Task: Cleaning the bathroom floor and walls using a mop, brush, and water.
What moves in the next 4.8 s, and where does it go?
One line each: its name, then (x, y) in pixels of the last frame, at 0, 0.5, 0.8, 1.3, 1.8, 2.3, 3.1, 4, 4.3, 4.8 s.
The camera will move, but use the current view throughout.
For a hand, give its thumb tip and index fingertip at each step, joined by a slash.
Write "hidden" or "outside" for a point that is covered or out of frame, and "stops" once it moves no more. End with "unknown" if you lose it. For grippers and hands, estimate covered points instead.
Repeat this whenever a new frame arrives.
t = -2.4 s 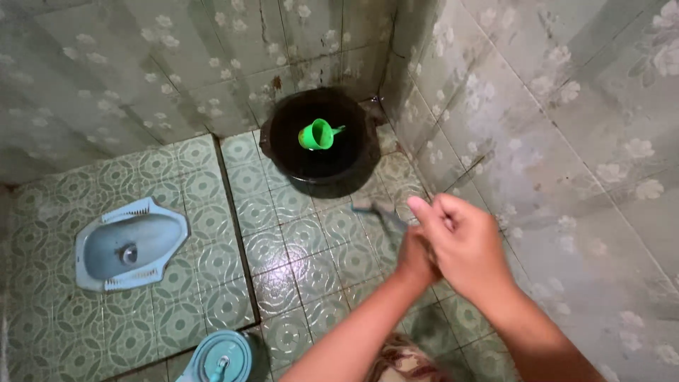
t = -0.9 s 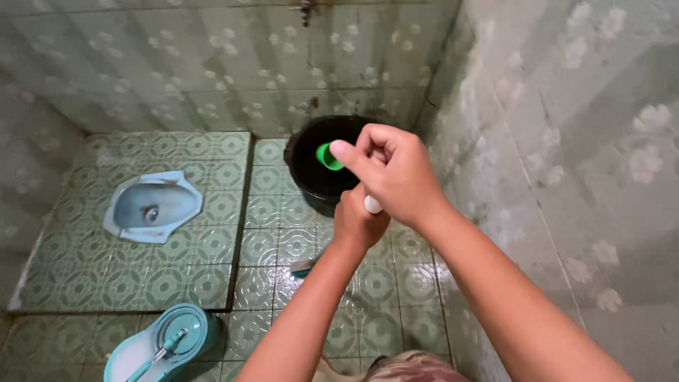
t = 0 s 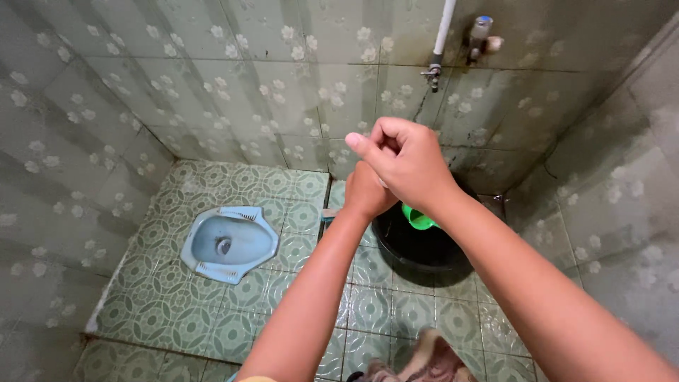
long-handled floor brush with blue bristles: (350, 204) (372, 122) (378, 67) (400, 21) (408, 24) (408, 47) (367, 184) stops
green plastic water dipper: (419, 218) (419, 218) (419, 218) (419, 218) (419, 218) (419, 218) (419, 218) (417, 192) (420, 200) (420, 186)
left hand: (406, 177)/(395, 169) (389, 113)/(391, 104) (391, 79)/(390, 69) (406, 30)/(393, 18) (398, 34)/(409, 36) (410, 62)/(406, 71) (397, 180)/(391, 178) (415, 204)/(421, 217) (412, 211)/(418, 224) (422, 200)/(424, 211)
right hand: (352, 141)/(378, 159) (364, 50)/(367, 39) (376, 2)/(390, 2) (394, 23)/(407, 1) (396, 14)/(405, 6) (395, 38)/(412, 34) (400, 160)/(408, 163) (416, 207)/(421, 214) (415, 217)/(425, 217) (417, 199)/(415, 204)

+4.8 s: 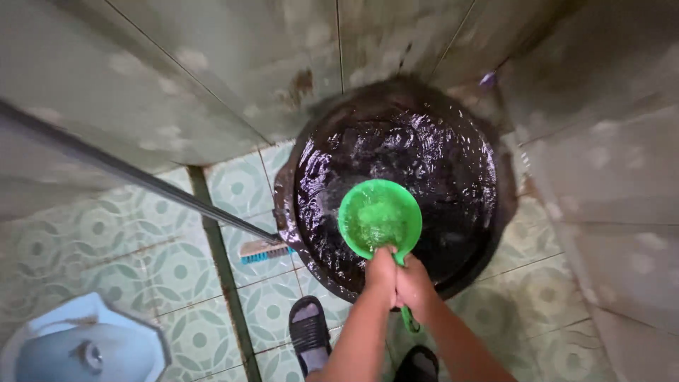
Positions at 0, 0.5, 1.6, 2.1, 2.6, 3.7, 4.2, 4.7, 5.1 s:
green plastic water dipper: (380, 221) outside outside outside outside outside outside outside hidden
left hand: (392, 246)/(402, 257) (446, 310)/(448, 305) outside outside outside outside outside outside outside
right hand: (386, 257)/(384, 261) (452, 369)/(439, 346) outside outside outside outside outside outside outside

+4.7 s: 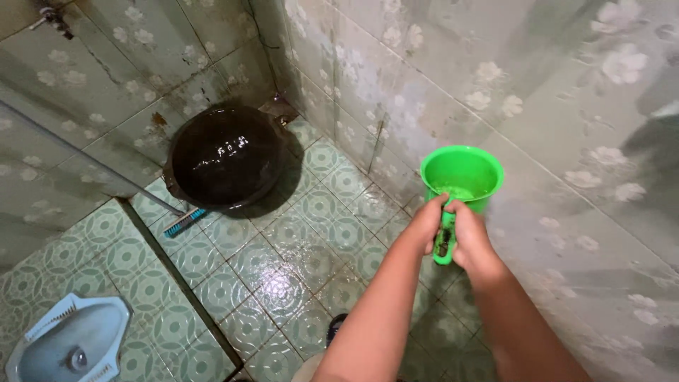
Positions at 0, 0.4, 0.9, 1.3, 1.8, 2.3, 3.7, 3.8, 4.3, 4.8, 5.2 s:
green plastic water dipper: (460, 180) (485, 203) (378, 206) (217, 194) (189, 184) (193, 143) (227, 164) (218, 165) (161, 124) (134, 117) (136, 133)
left hand: (446, 193)/(456, 207) (480, 224)/(490, 237) (390, 226)/(399, 244) (243, 210)/(265, 224) (213, 193)/(229, 206) (208, 151)/(221, 164) (233, 166)/(250, 178) (224, 169)/(241, 178) (184, 134)/(194, 143) (171, 125)/(182, 142) (178, 144)/(187, 159)
right hand: (450, 205)/(444, 208) (479, 237)/(474, 242) (394, 244)/(391, 249) (247, 226)/(247, 235) (211, 210)/(219, 213) (216, 165)/(225, 166) (239, 180)/(242, 179) (235, 183)/(236, 184) (178, 161)/(179, 160) (171, 159)/(171, 159) (176, 184)/(174, 183)

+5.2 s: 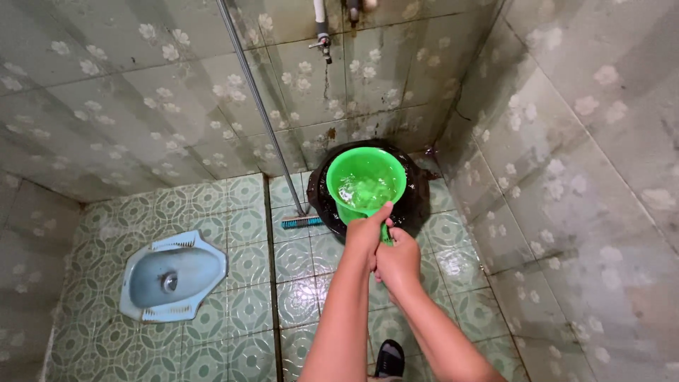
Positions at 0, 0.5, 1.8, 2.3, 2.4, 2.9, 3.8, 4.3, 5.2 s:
green plastic water dipper: (366, 184) (368, 215) outside outside outside outside outside outside outside
left hand: (389, 206)/(386, 220) (387, 236)/(385, 251) outside outside outside outside outside outside outside
right hand: (376, 243)/(374, 240) (366, 272)/(368, 274) outside outside outside outside outside outside outside

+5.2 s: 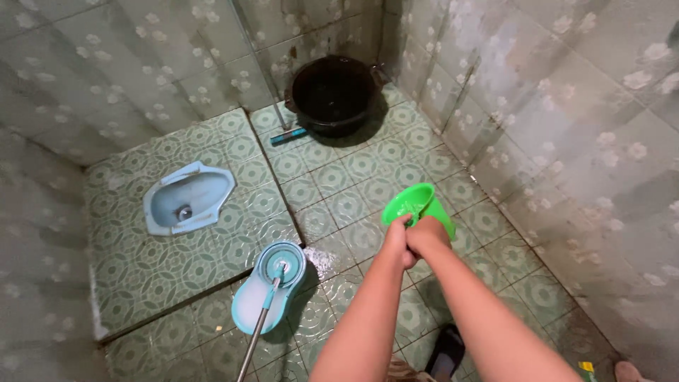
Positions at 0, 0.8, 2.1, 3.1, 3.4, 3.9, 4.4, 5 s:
green plastic water dipper: (417, 210) (482, 180) (365, 133) (414, 122) (476, 140) (531, 157) (517, 146) (388, 81)
left hand: (410, 214)/(430, 223) (481, 186)/(496, 194) (366, 145)/(375, 146) (415, 131)/(428, 138) (475, 147)/(485, 155) (528, 166)/(530, 172) (513, 156)/(512, 163) (389, 91)/(390, 97)
right hand: (408, 234)/(416, 237) (478, 204)/(486, 206) (361, 145)/(366, 148) (415, 142)/(421, 142) (470, 159)/(474, 163) (522, 171)/(526, 179) (505, 161)/(508, 169) (387, 99)/(395, 102)

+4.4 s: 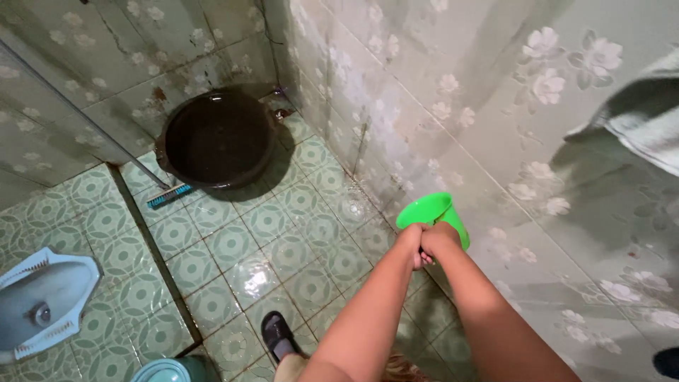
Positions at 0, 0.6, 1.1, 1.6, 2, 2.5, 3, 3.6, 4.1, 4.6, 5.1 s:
green plastic water dipper: (433, 216) (271, 155) (225, 145) (217, 132) (212, 128) (215, 111) (207, 140) (156, 85) (171, 41) (255, 62) (323, 90)
left hand: (430, 228)/(430, 238) (273, 171)/(277, 176) (231, 156)/(235, 168) (226, 140)/(232, 146) (224, 131)/(228, 137) (219, 118)/(235, 128) (217, 130)/(213, 153) (181, 94)/(191, 99) (199, 53)/(210, 57) (284, 79)/(293, 86) (352, 112)/(363, 123)
right hand: (422, 237)/(426, 246) (272, 181)/(286, 178) (228, 166)/(243, 158) (230, 150)/(239, 140) (228, 145)/(236, 140) (217, 142)/(222, 136) (226, 158)/(229, 150) (177, 109)/(179, 111) (194, 75)/(203, 71) (273, 102)/(283, 96) (339, 129)/(345, 122)

